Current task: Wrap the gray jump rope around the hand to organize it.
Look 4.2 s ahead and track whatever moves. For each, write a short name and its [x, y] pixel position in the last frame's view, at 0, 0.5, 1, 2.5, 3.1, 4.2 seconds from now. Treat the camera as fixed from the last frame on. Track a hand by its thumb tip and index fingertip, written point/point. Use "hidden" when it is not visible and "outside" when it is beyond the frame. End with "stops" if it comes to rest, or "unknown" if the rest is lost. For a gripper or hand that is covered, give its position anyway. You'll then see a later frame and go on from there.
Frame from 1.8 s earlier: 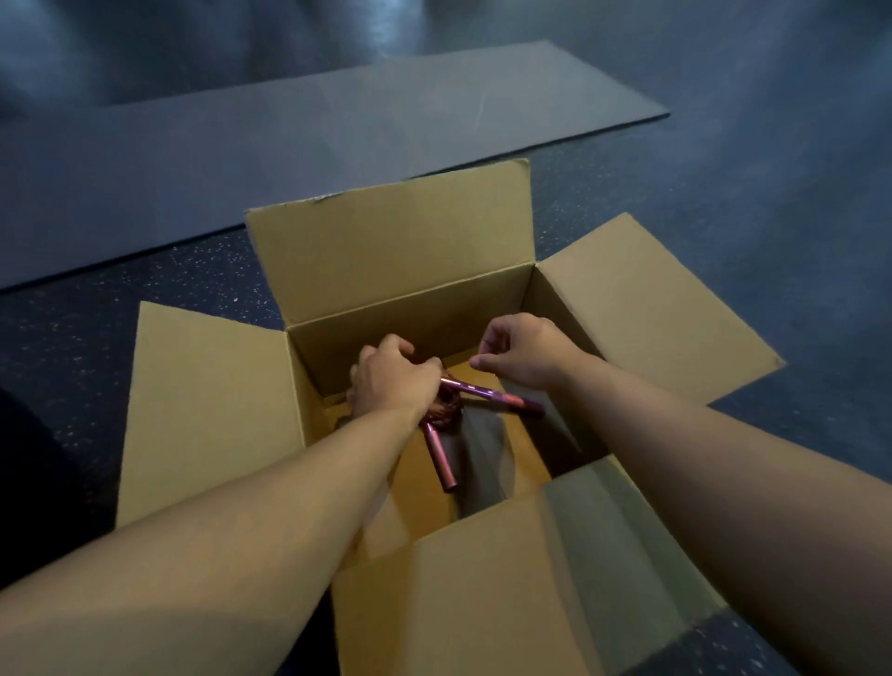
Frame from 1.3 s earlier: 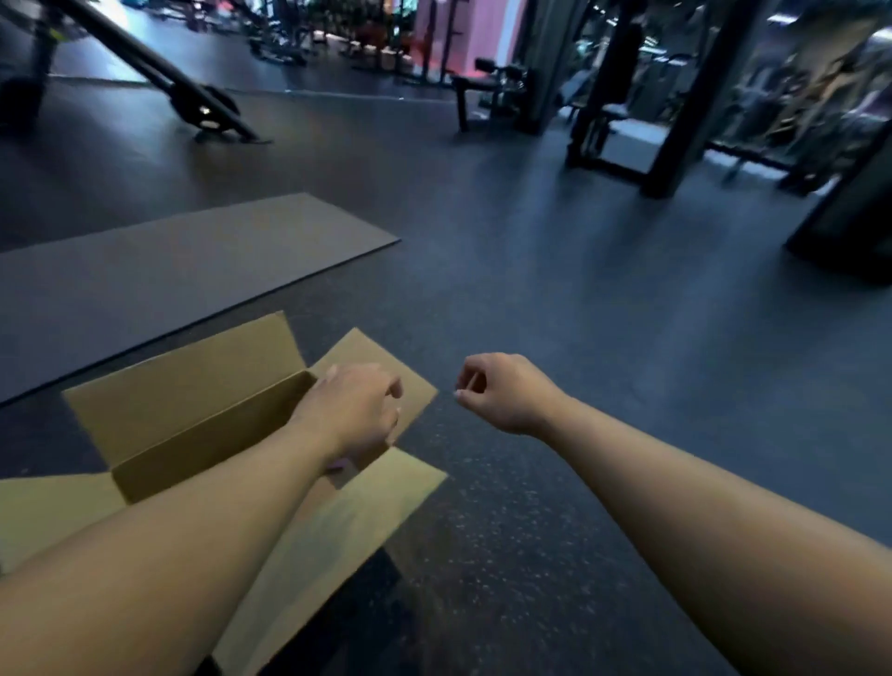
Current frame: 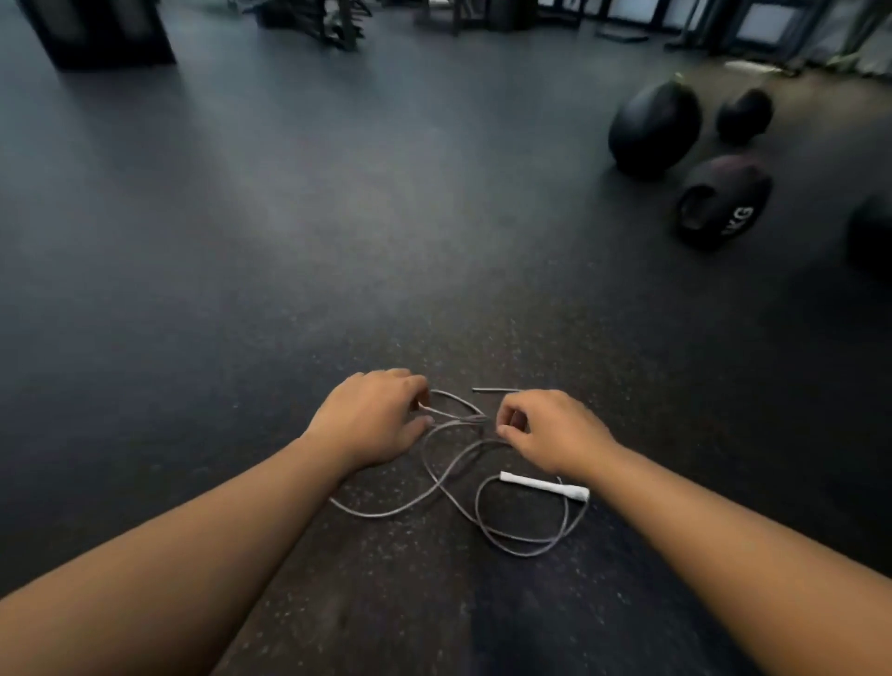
gray jump rope with white handle: [467, 467] [487, 457] [478, 438] hidden hidden hidden
left hand: [437, 417]/[426, 403] [525, 476]/[524, 467] [473, 430]/[474, 427] unknown
right hand: [498, 430]/[500, 430] [552, 490]/[557, 478] [518, 427]/[529, 423] unknown

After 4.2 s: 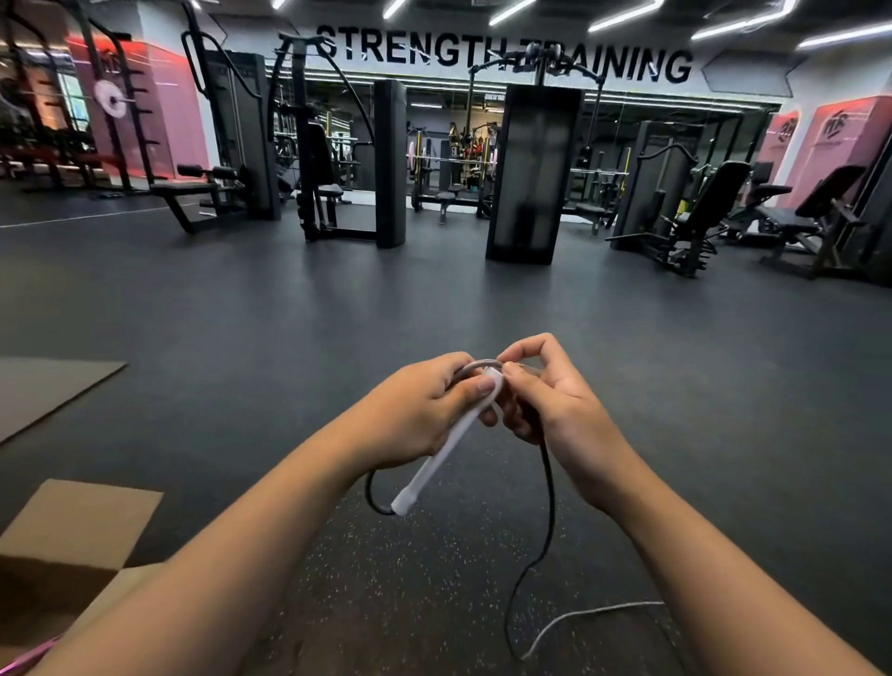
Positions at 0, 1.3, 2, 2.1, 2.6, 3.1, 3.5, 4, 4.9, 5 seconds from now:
gray jump rope with white handle: [467, 418] [477, 438] [455, 337] [459, 337] [463, 394] [454, 460] [471, 376] [458, 347] [476, 433] [475, 371]
left hand: [494, 374]/[487, 397] [495, 365]/[489, 418] [414, 302]/[430, 323] [423, 305]/[437, 322] [474, 379]/[463, 297] [503, 456]/[503, 438] [465, 319]/[474, 327] [434, 306]/[434, 322] [513, 385]/[479, 403] [477, 313]/[456, 347]
right hand: [505, 365]/[505, 369] [496, 381]/[499, 379] [501, 354]/[467, 377] [495, 349]/[477, 375] [499, 403]/[511, 408] [489, 427]/[498, 404] [576, 322]/[538, 381] [505, 348]/[493, 384] [540, 328]/[508, 377] [583, 308]/[536, 373]

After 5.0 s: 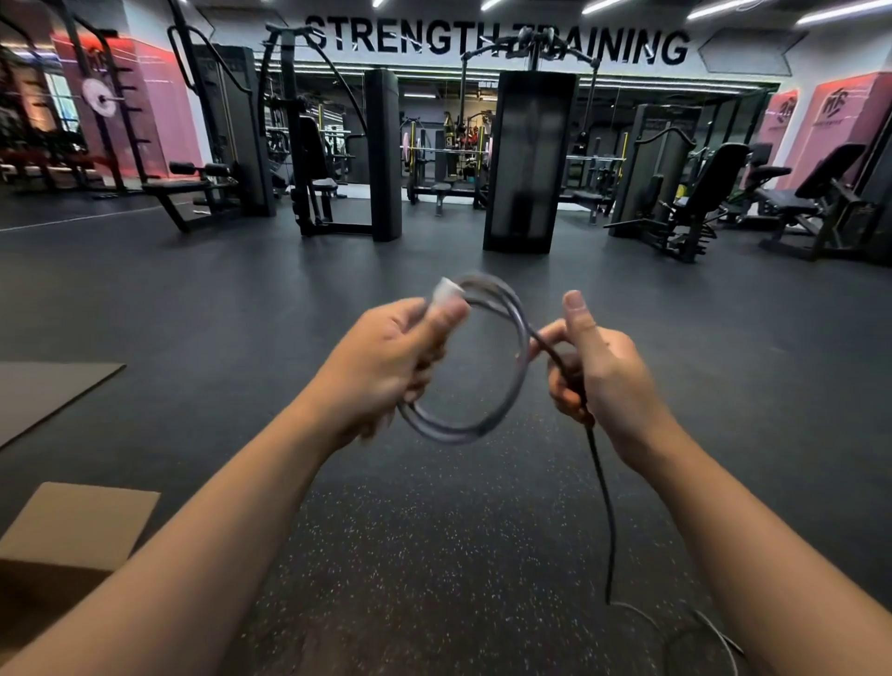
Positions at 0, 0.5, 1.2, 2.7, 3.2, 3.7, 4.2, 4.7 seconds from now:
gray jump rope with white handle: [463, 360] [447, 316] [447, 436] [489, 418] [500, 436] [454, 325] [461, 391] [455, 462]
left hand: [462, 300]/[442, 336] [418, 308]/[450, 309] [500, 466]/[499, 384] [461, 308]/[426, 250] [516, 389]/[487, 409] [408, 309]/[458, 340] [469, 340]/[445, 256] [511, 476]/[501, 432]
right hand: [573, 291]/[526, 361] [479, 341]/[472, 362] [492, 434]/[512, 424] [489, 364]/[504, 390] [555, 294]/[526, 359] [469, 351]/[465, 370] [501, 418]/[521, 420] [496, 443]/[502, 401]

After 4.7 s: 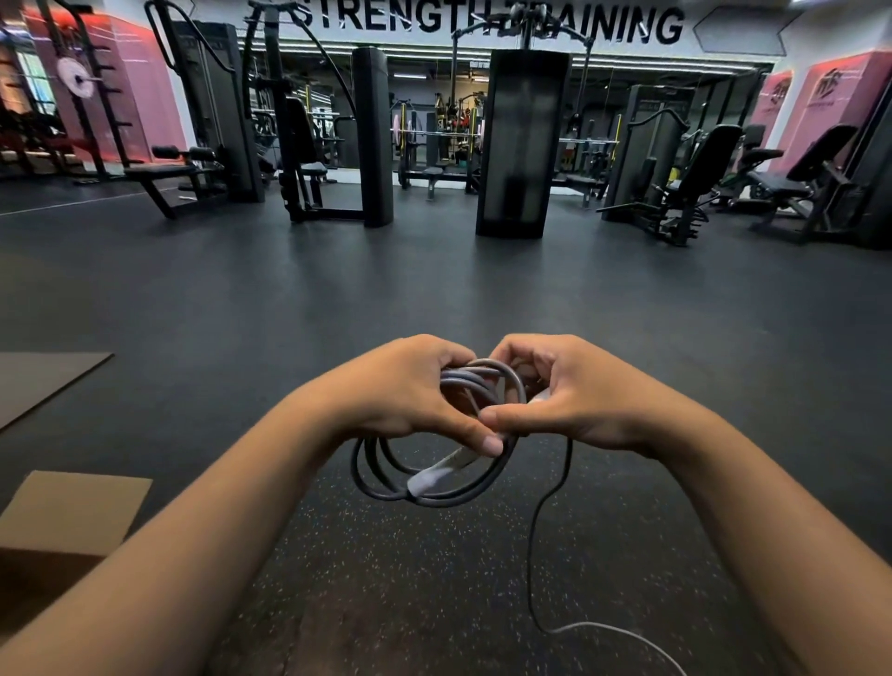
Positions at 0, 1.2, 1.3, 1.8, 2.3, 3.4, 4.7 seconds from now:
gray jump rope with white handle: [443, 439] [487, 376] [487, 407] [482, 446] [447, 295] [466, 425] [484, 360]
left hand: [499, 452]/[489, 409] [452, 319]/[404, 237] [459, 351]/[435, 248] [525, 413]/[476, 420] [396, 251]/[417, 297] [500, 461]/[501, 386] [455, 321]/[462, 345]
right hand: [483, 420]/[490, 379] [503, 334]/[484, 343] [490, 359]/[476, 355] [483, 318]/[489, 352] [529, 313]/[490, 381] [494, 436]/[505, 404] [509, 320]/[480, 342]

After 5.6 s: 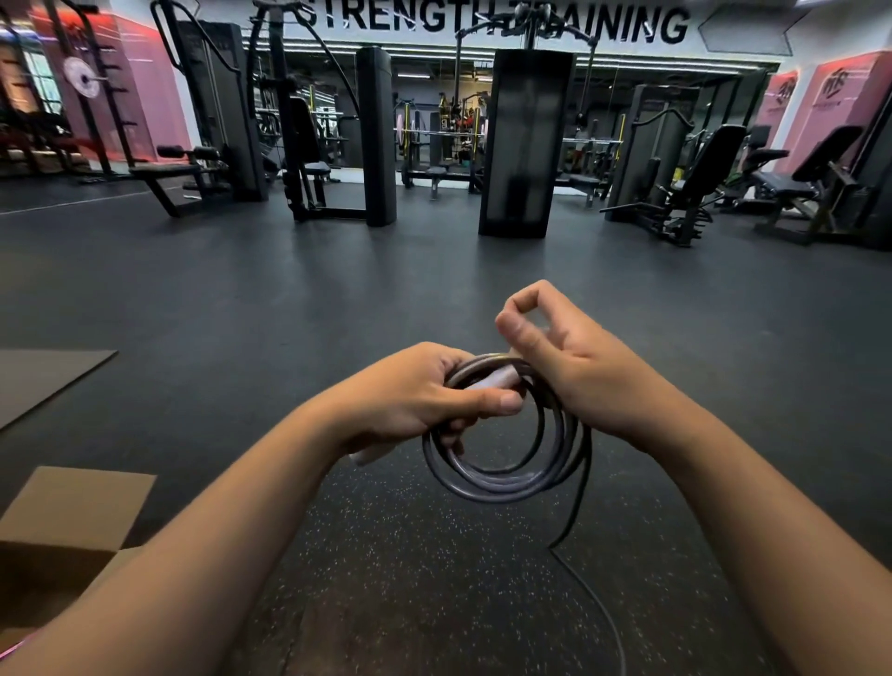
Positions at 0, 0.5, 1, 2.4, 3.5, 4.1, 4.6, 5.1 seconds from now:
gray jump rope with white handle: [505, 429] [432, 279] [446, 287] [450, 442] [484, 343] [492, 436] [489, 302] [448, 295]
left hand: [517, 394]/[485, 405] [389, 256]/[425, 295] [444, 292]/[489, 323] [504, 455]/[492, 420] [462, 283]/[413, 274] [514, 421]/[494, 412] [457, 264]/[452, 303] [431, 297]/[464, 341]
right hand: [510, 303]/[507, 329] [507, 326]/[472, 362] [457, 338]/[470, 326] [491, 421]/[503, 377] [505, 317]/[492, 327] [474, 358]/[496, 338] [576, 281]/[535, 375] [451, 357]/[457, 352]

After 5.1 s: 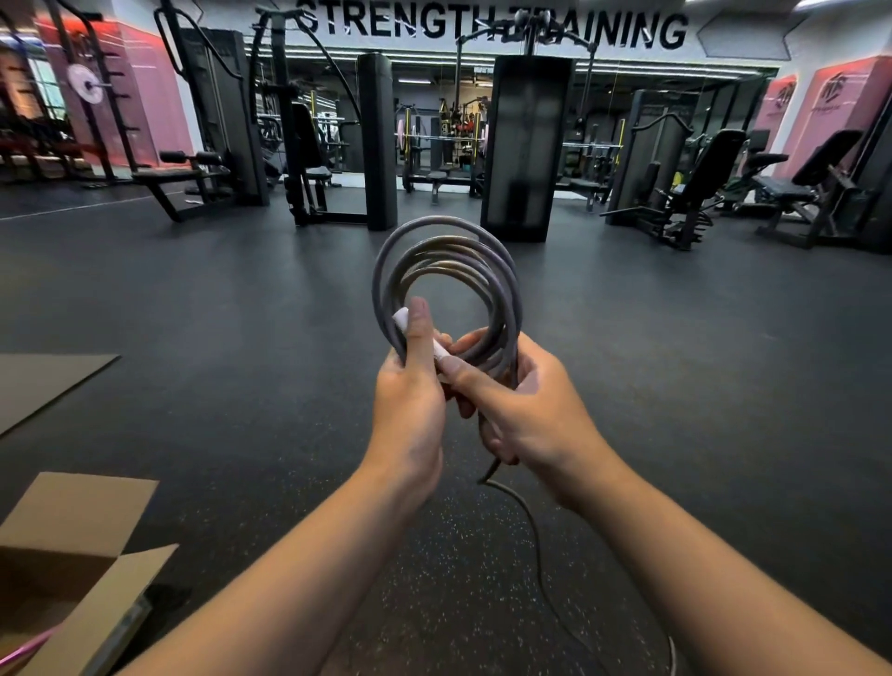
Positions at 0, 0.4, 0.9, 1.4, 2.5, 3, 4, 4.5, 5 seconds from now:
gray jump rope with white handle: [449, 301] [467, 380] [474, 428] [477, 439] [497, 366] [487, 363] [504, 446] [479, 308] [467, 320]
left hand: [432, 303]/[465, 347] [477, 378]/[485, 293] [481, 428]/[487, 397] [488, 453]/[482, 414] [500, 337]/[492, 332] [462, 319]/[463, 330] [513, 427]/[486, 420] [431, 286]/[445, 313] [440, 320]/[464, 347]
right hand: [452, 363]/[458, 357] [499, 413]/[511, 409] [496, 437]/[515, 421] [507, 448]/[528, 432] [500, 344]/[501, 356] [513, 333]/[489, 339] [473, 378]/[499, 348] [553, 321]/[507, 391] [463, 365]/[459, 370]

